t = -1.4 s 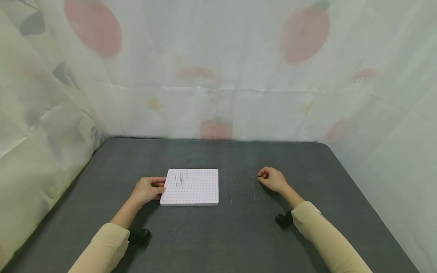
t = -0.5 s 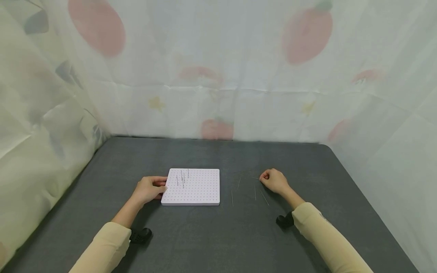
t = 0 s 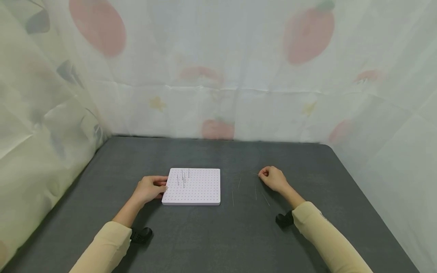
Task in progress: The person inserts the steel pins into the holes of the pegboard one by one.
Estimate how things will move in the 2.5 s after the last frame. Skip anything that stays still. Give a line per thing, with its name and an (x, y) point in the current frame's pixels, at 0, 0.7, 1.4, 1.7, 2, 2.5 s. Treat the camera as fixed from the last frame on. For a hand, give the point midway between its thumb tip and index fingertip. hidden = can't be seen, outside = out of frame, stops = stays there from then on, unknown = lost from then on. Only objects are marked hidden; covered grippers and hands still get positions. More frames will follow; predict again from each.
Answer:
thin steel pin: (258, 177) (248, 173) hidden hidden hidden (210, 177)
right hand: (255, 176) (245, 172) (228, 171) (222, 170) (217, 170) (206, 172)

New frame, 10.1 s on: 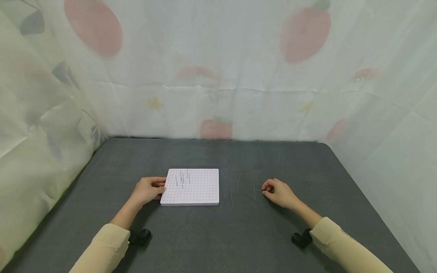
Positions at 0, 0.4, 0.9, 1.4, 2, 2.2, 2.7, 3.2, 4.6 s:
thin steel pin: (264, 193) (263, 194) (263, 194) (263, 194) (260, 187) (256, 184) hidden hidden hidden
right hand: (259, 193) (259, 194) (259, 194) (260, 192) (256, 184) (252, 182) (241, 178) (230, 174) unknown

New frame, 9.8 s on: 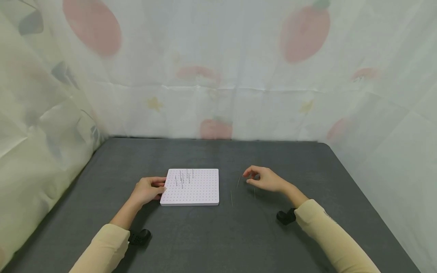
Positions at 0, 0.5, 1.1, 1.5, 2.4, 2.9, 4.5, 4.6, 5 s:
thin steel pin: (255, 193) (255, 193) (255, 193) (255, 191) (254, 190) (251, 189) (250, 185) (249, 185) hidden
right hand: (241, 180) (247, 187) (248, 191) (249, 191) (250, 190) (250, 191) (247, 184) (246, 183) (240, 180)

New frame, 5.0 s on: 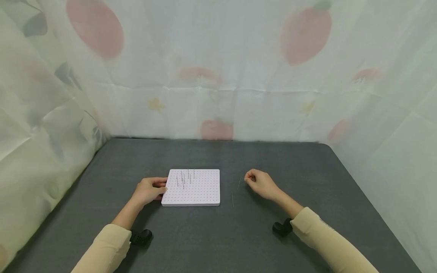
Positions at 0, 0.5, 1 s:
right hand: (241, 181) (232, 177) (222, 174)

